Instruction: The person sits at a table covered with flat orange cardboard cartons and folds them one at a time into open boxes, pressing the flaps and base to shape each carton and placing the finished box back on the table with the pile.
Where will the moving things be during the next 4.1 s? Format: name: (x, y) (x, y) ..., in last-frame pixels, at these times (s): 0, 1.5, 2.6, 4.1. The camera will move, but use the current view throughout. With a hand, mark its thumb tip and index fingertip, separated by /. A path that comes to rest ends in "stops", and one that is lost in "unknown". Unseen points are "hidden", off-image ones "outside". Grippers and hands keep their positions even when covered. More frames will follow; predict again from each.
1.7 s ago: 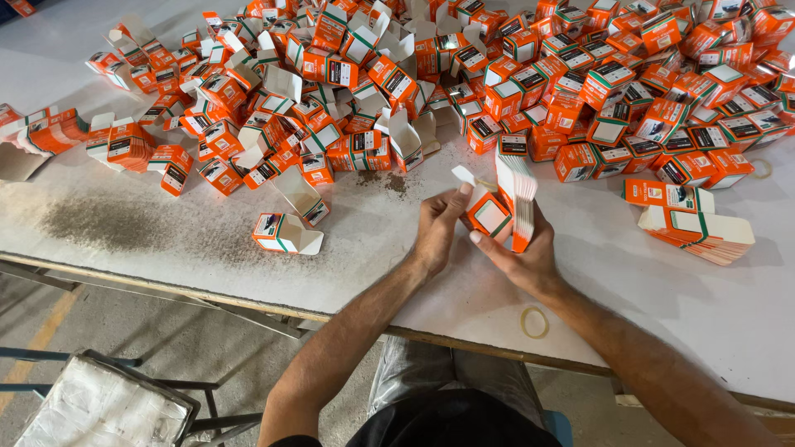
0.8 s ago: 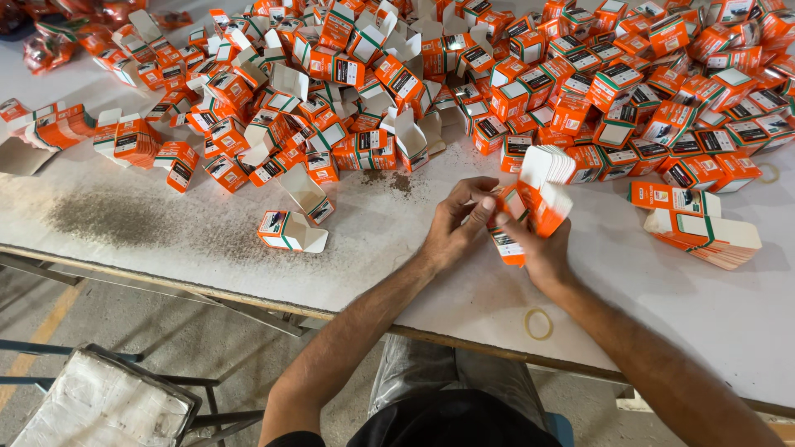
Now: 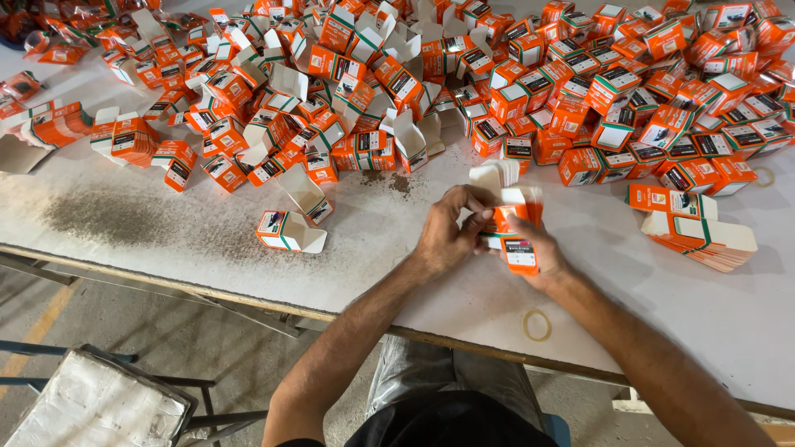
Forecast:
stack of flat orange cartons: (522, 217) (545, 193) (538, 189) (544, 193)
orange carton: (497, 215) (512, 228) hidden hidden
left hand: (491, 213)/(481, 211) (488, 206)/(496, 204) (485, 203)/(483, 193) (497, 206)/(498, 203)
right hand: (514, 218)/(486, 211) (516, 208)/(512, 196) (521, 212)/(501, 206) (494, 220)/(509, 196)

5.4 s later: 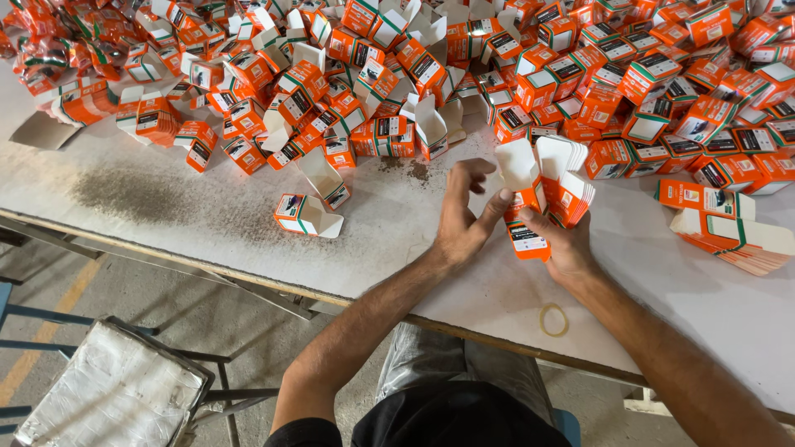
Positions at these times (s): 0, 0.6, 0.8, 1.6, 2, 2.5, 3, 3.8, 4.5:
stack of flat orange cartons: (565, 184) (545, 192) (560, 185) (558, 187) (541, 221) (547, 199) (557, 188) (556, 187) (547, 192)
orange carton: (524, 206) (514, 207) (522, 219) (421, 90) hidden hidden hidden hidden hidden
orange carton: hidden hidden hidden hidden (516, 203) (524, 220) (520, 213) (521, 222) hidden
left hand: (506, 193)/(497, 170) (493, 196)/(487, 169) (501, 193)/(508, 187) (448, 169)/(429, 139) (513, 210)/(511, 184) (518, 207)/(499, 204) (510, 199)/(508, 204) (500, 189)/(506, 184) (497, 191)/(498, 155)
right hand: (526, 214)/(532, 181) (502, 229)/(520, 190) (524, 210)/(527, 185) (512, 220)/(535, 182) (527, 213)/(511, 208) (530, 223)/(511, 196) (518, 216)/(526, 201) (527, 211)/(521, 189) (526, 205)/(515, 192)

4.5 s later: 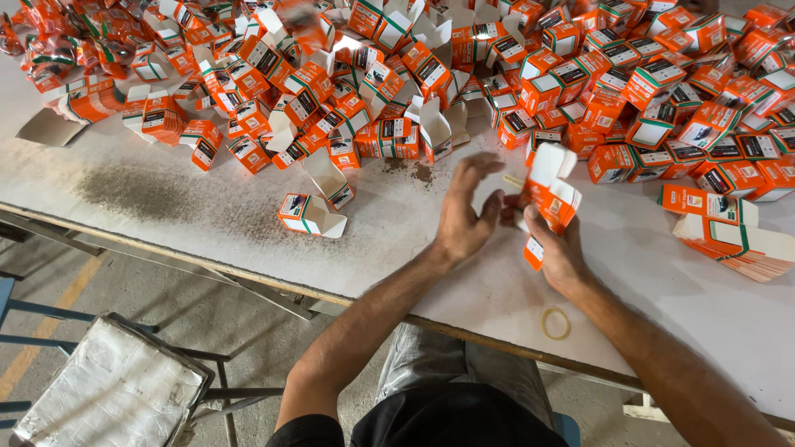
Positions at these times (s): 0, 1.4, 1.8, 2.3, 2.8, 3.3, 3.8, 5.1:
stack of flat orange cartons: (549, 196) (543, 198) (553, 193) (562, 194) (543, 220) (549, 203) (551, 196) (567, 193)
orange carton: hidden (515, 215) (521, 227) (523, 204) (385, 120) stops
orange carton: hidden hidden hidden hidden (521, 201) (522, 225) (522, 216) (398, 48)
left hand: (499, 194)/(501, 159) (498, 201)/(494, 176) (503, 192)/(505, 191) (506, 193)/(498, 185) (520, 221)/(519, 179) (507, 203)/(504, 186) (507, 194)/(508, 219) (460, 175)/(431, 137)
right hand: (528, 208)/(517, 196) (503, 233)/(514, 195) (526, 214)/(522, 195) (510, 227)/(537, 187) (521, 222)/(507, 222) (528, 222)/(512, 209) (508, 229)/(519, 213) (516, 228)/(540, 179)

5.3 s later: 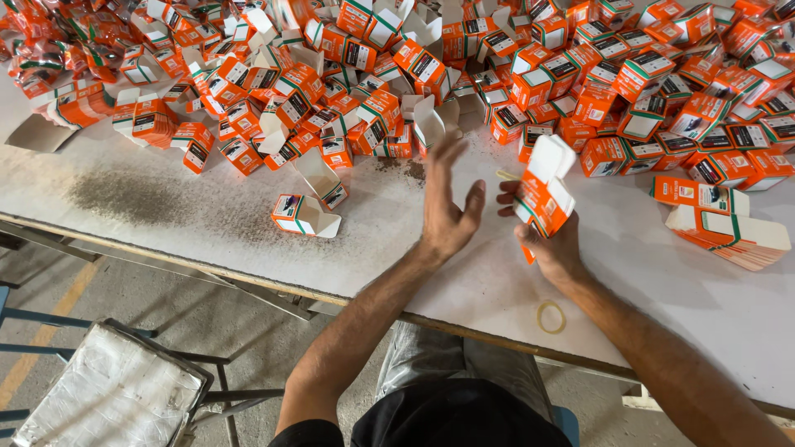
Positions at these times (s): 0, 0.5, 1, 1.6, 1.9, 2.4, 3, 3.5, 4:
stack of flat orange cartons: (545, 192) (531, 216) (551, 188) (540, 196) (552, 188) (551, 193) (535, 217) (544, 193) (535, 197)
orange carton: hidden (505, 204) (515, 213) (508, 211) (517, 221) (523, 206) hidden hidden hidden
orange carton: hidden hidden hidden hidden hidden hidden (508, 198) (512, 217) (508, 205)
left hand: (477, 182)/(464, 141) (508, 208)/(499, 200) (507, 202)/(500, 169) (490, 195)/(487, 174) (495, 189)/(497, 184) (512, 195)/(503, 201) (513, 213)/(506, 173) (506, 203)/(507, 171) (483, 191)/(476, 171)
right hand: (519, 229)/(517, 184) (529, 228)/(503, 208) (515, 218)/(518, 188) (499, 227)/(506, 195) (523, 212)/(523, 185) (506, 222)/(527, 181) (518, 218)/(506, 207) (514, 218)/(514, 187) (496, 229)/(509, 190)

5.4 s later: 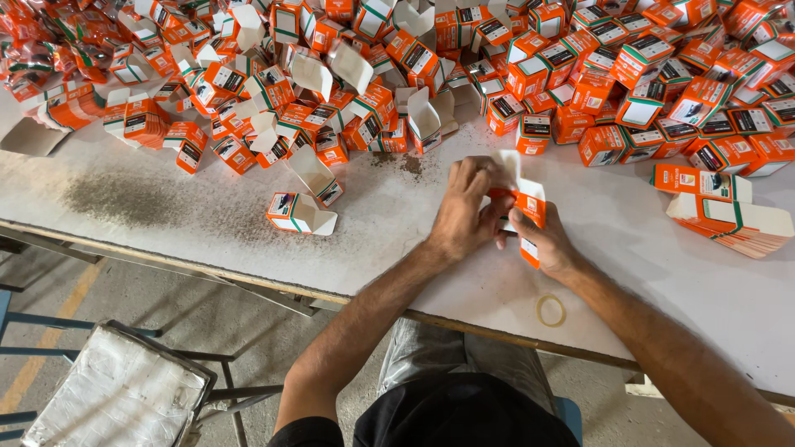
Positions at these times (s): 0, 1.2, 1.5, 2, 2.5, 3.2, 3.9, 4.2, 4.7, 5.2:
stack of flat orange cartons: (530, 214) (535, 188) (530, 188) (529, 176) hidden hidden hidden hidden hidden hidden
orange carton: (503, 199) (511, 208) (512, 214) (509, 193) hidden hidden hidden hidden hidden hidden
orange carton: hidden hidden hidden hidden (513, 195) (522, 203) (547, 236) (545, 222) outside hidden
pile of closed orange boxes: (640, 76) (640, 76) (640, 76) (640, 76) (640, 76) (640, 76) (640, 76) (640, 76) (640, 76) (671, 70)
left hand: (507, 208)/(502, 182) (491, 180)/(492, 170) (489, 183)/(488, 183) (500, 194)/(495, 190) (503, 194)/(500, 182) (504, 184)/(511, 184) (541, 210)/(541, 208) (527, 220)/(521, 203) (393, 130)/(357, 58) (539, 196)/(504, 98)
right hand: (513, 211)/(494, 208) (510, 209)/(505, 190) (515, 209)/(504, 191) (500, 217)/(536, 161) (533, 203)/(498, 198) (501, 219)/(522, 169) (556, 210)/(546, 183) (527, 236)/(562, 183) (541, 293)/(601, 227) (657, 212)/(780, 163)

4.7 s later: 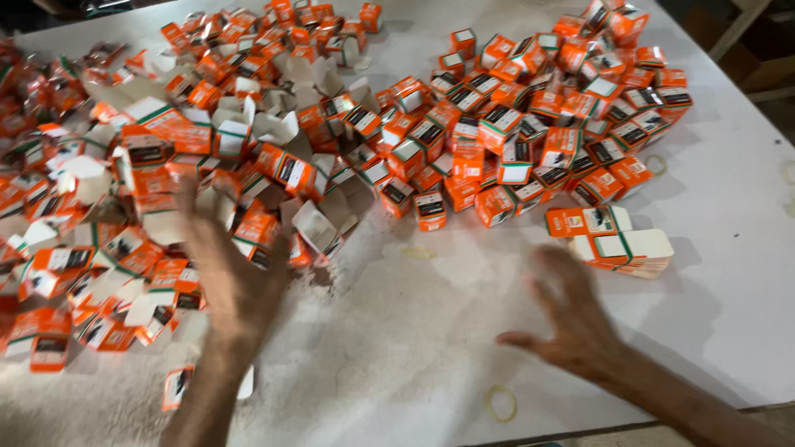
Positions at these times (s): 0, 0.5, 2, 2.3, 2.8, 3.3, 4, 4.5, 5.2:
pile of closed orange boxes: (522, 124) (528, 117) (575, 79) (576, 78) (580, 87) (499, 97) stops
pile of open orange boxes: (186, 180) (186, 180) (186, 180) (186, 180) (186, 180) (186, 180) (252, 174) (212, 73) (201, 133)
left hand: (295, 236)/(227, 186) (463, 237)/(398, 160) (415, 117)/(390, 95) (462, 105)/(424, 88) (543, 70)/(477, 68) (324, 312)/(302, 273) (281, 283)/(171, 272) (185, 81)/(74, 70) (271, 221)/(243, 192)
right hand: (497, 343)/(525, 270) (567, 222)/(642, 151) (633, 133)/(708, 88) (632, 132)/(704, 90) (674, 98)/(725, 64) (620, 261)/(641, 195) (347, 278)/(370, 190) (236, 90)/(257, 1) (432, 181)/(421, 142)

